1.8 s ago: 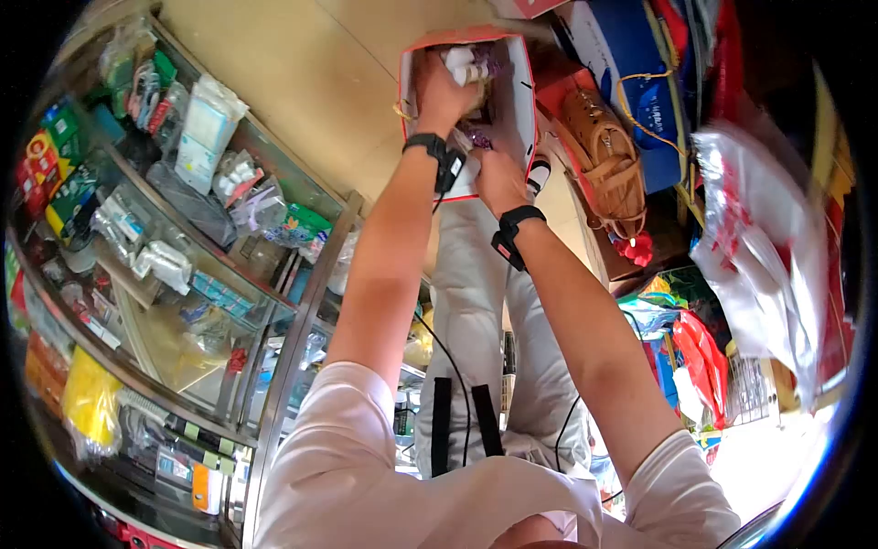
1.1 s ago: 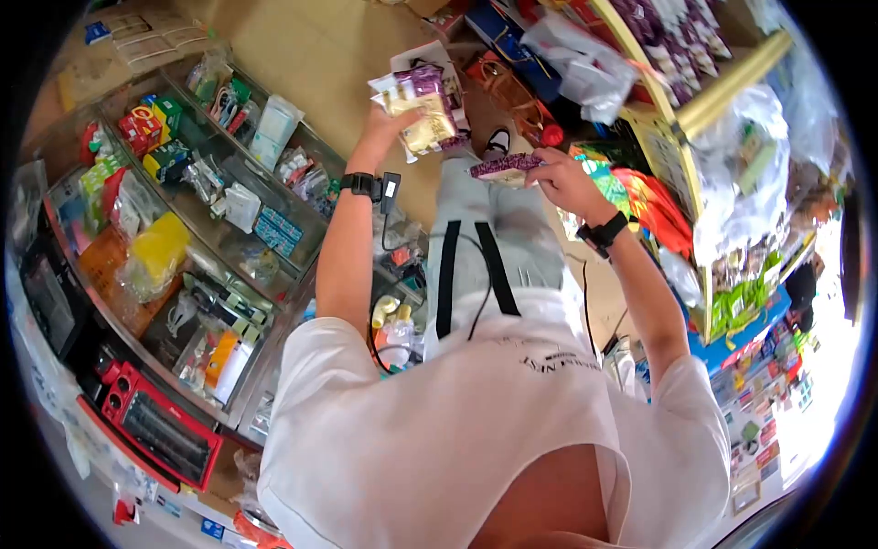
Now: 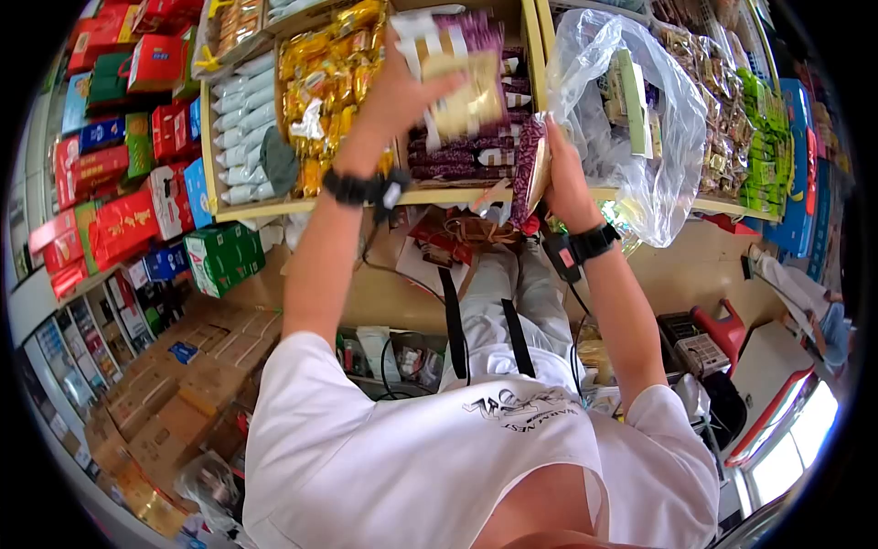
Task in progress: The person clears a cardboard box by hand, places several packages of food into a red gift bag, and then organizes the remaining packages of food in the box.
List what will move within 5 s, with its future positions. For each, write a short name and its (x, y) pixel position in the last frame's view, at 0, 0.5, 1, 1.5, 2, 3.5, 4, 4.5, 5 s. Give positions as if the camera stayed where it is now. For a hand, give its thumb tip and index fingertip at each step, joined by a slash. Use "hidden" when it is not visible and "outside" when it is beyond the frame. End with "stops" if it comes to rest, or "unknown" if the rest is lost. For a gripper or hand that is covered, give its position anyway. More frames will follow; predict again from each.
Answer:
bunch of purple and white snack packs: (453, 75) (496, 32) (502, 31) (500, 43) (490, 38) hidden (500, 19) (498, 28) (498, 28)
purple snack pack: (530, 170) (541, 144) (539, 142) (536, 144) (534, 140) hidden hidden hidden hidden
left hand: (467, 78)/(430, 37) (510, 22)/outside (501, 36)/outside (481, 53)/(499, 30) (504, 11)/(492, 8) unknown
right hand: (551, 117)/(523, 122) (548, 92)/(531, 102) stops

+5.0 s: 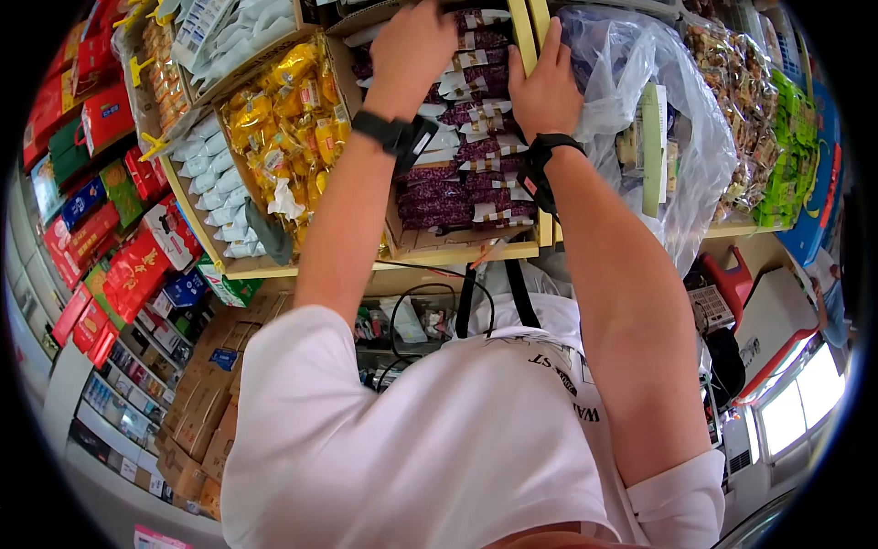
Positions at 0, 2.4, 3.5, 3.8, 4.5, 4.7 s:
red gift bag with white lining: (442, 253) (442, 253) (447, 274) (455, 283) (467, 274) (468, 277)
stack of white and purple snack packs: hidden (425, 279) (464, 249) (486, 248) (478, 251) (476, 255)
left hand: (458, 25)/(442, 21) (417, 322)/(416, 316) (435, 302)/(433, 296) (443, 311)/(448, 310) (461, 305)/(465, 301) (460, 307)/(462, 302)
right hand: (515, 48)/(558, 22) (470, 187)/(474, 140) (436, 242)/(436, 231) (455, 241)/(451, 224) (478, 264)/(472, 241) (474, 272)/(462, 247)

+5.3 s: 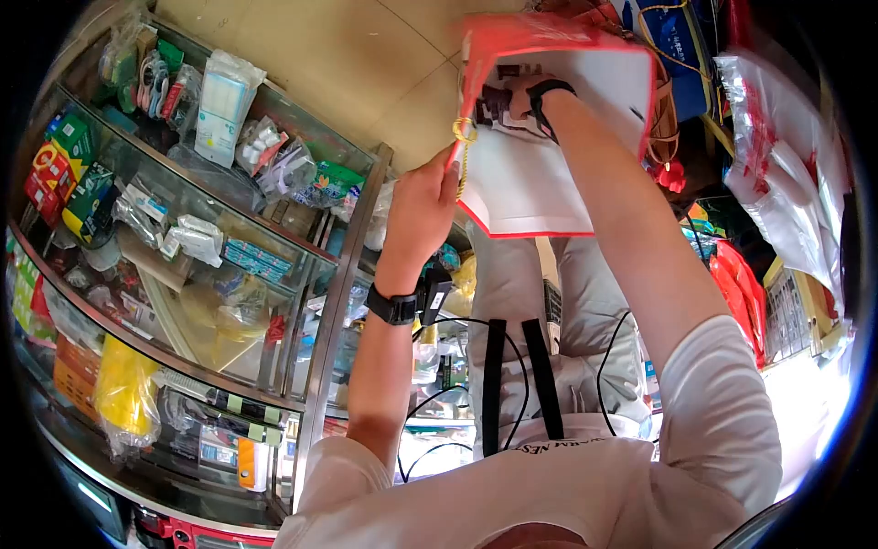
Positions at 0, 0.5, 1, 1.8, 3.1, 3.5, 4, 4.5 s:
red gift bag with white lining: (551, 130) (538, 172) (548, 201) (476, 53) (546, 170) (543, 189) (567, 188) (522, 79)
stack of white and purple snack packs: (509, 100) (507, 156) (515, 180) (464, 27) (502, 124) (497, 163) (502, 158) (541, 100)
left hand: (455, 164)/(457, 147) (444, 197)/(447, 183) (464, 200)/(470, 182) (410, 88)/(407, 77) (426, 180)/(431, 167) (433, 199)/(438, 190) (467, 188)/(465, 159) (445, 93)/(438, 84)
right hand: (528, 119)/(518, 96) (505, 160)/(502, 117) (512, 186)/(519, 146) (481, 72)/(495, 40) (497, 116)/(502, 92) (486, 165)/(496, 136) (495, 148)/(506, 113) (556, 87)/(544, 67)

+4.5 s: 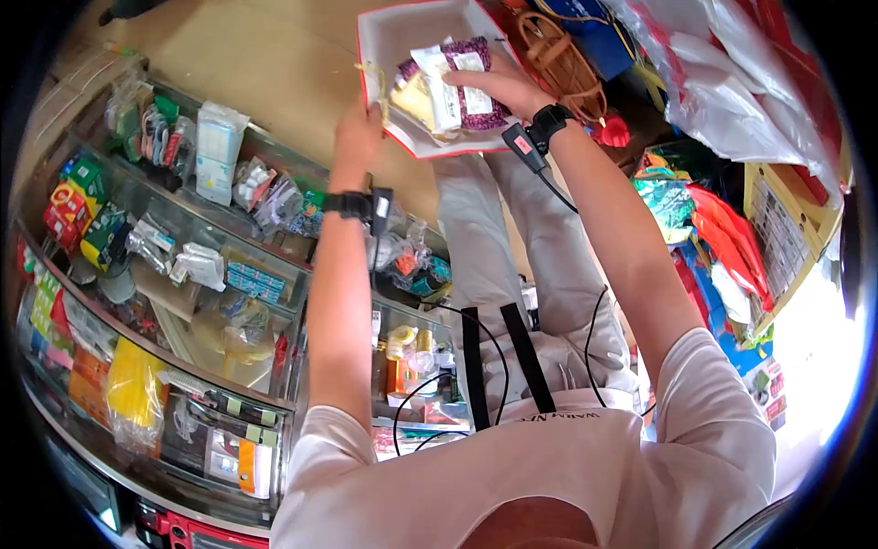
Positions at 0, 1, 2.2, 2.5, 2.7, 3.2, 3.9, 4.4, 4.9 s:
red gift bag with white lining: (439, 78) (376, 27) stops
stack of white and purple snack packs: (447, 88) (636, 213) (824, 320) (837, 289) hidden hidden hidden hidden hidden
left hand: (376, 104)/(371, 99) (451, 76)/(453, 56) unknown
right hand: (448, 72)/(444, 60) (683, 218)/(653, 169) (832, 335)/(835, 290) (841, 322)/(840, 272) unknown

